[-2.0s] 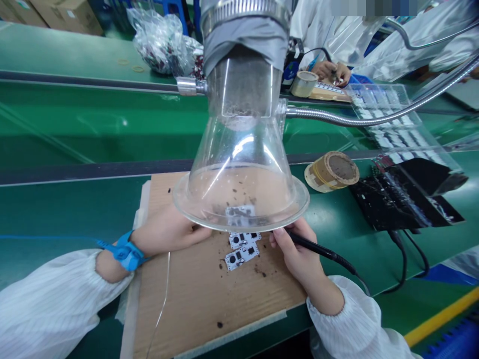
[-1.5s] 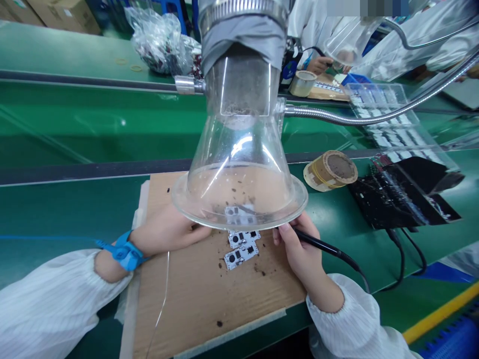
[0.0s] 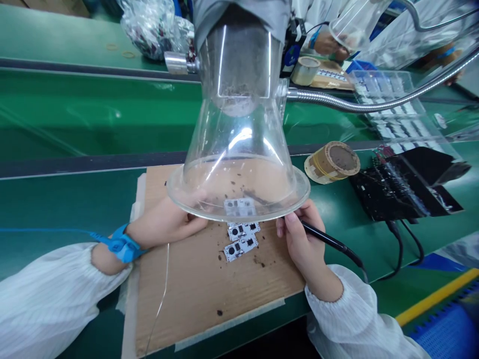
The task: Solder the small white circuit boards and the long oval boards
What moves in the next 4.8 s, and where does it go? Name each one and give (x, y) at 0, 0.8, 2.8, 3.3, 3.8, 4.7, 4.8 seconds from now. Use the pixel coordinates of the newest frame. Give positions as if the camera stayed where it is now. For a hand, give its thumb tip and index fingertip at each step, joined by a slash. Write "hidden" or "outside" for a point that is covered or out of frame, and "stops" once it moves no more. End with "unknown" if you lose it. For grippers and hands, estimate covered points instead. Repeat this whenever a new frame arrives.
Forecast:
black soldering iron: (303, 226) (297, 222) outside (475, 177) stops
thin solder wire: (167, 264) (178, 277) hidden hidden hidden hidden hidden
left hand: (210, 211)/(214, 213) (214, 230)/(211, 237) unknown
right hand: (287, 211)/(284, 212) (297, 218)/(292, 217) outside (388, 219)/(375, 222) (245, 224)/(249, 214) (247, 242)/(252, 229) (247, 242)/(253, 230)

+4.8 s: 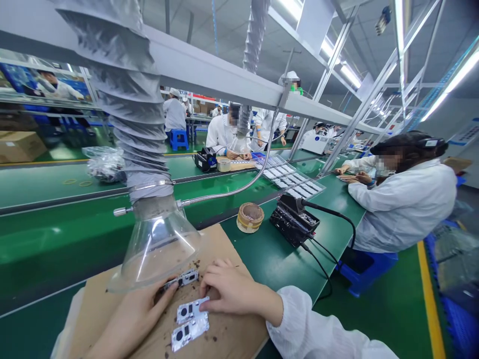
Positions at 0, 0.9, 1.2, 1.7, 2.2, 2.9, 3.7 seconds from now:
small white circuit board: (190, 332) (190, 332) (190, 332) (187, 332) (193, 289) (191, 298) (187, 300)
small white circuit board: (193, 310) (187, 286) (188, 284) (188, 284) (186, 287) (190, 294) (187, 296)
small white circuit board: (185, 279) (183, 280) (185, 280) (186, 279) (185, 284) (189, 291) (185, 293)
small white circuit board: (181, 277) (179, 278) (181, 279) (182, 277) (183, 281) (188, 288) (185, 290)
left hand: (177, 282)/(180, 278) (179, 281)/(184, 277) (181, 283)/(184, 280) (179, 282)/(183, 280) (183, 292)/(185, 278) (182, 302)/(189, 284) (177, 303)/(181, 290)
right hand: (197, 317)/(203, 299) (190, 297)/(195, 288) (200, 313)/(208, 295) (196, 333)/(204, 314) (197, 293)/(202, 279) (186, 314)/(190, 290) (183, 317)/(189, 291)

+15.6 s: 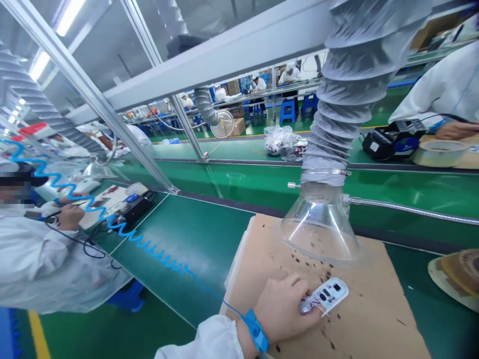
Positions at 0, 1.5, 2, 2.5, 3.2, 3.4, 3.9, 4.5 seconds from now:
long oval white board: (326, 297) (316, 300) (316, 304) (317, 306) (315, 298) (325, 296) (321, 303) (315, 304)
left hand: (321, 316)/(306, 300) (308, 310)/(302, 306) (305, 314)/(304, 309) (287, 279)/(289, 285) (294, 268)/(292, 268) (294, 268)/(293, 268) (293, 268)/(292, 267) (290, 267)/(292, 268)

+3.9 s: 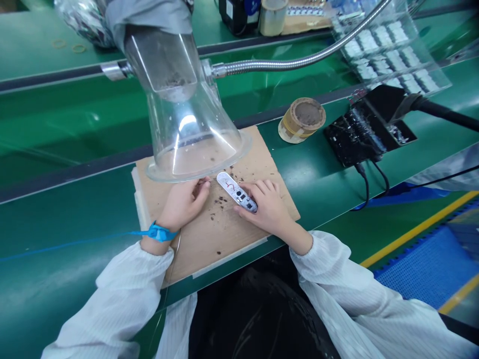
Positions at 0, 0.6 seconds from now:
right hand: (233, 205)/(238, 187) (251, 195)/(244, 198)

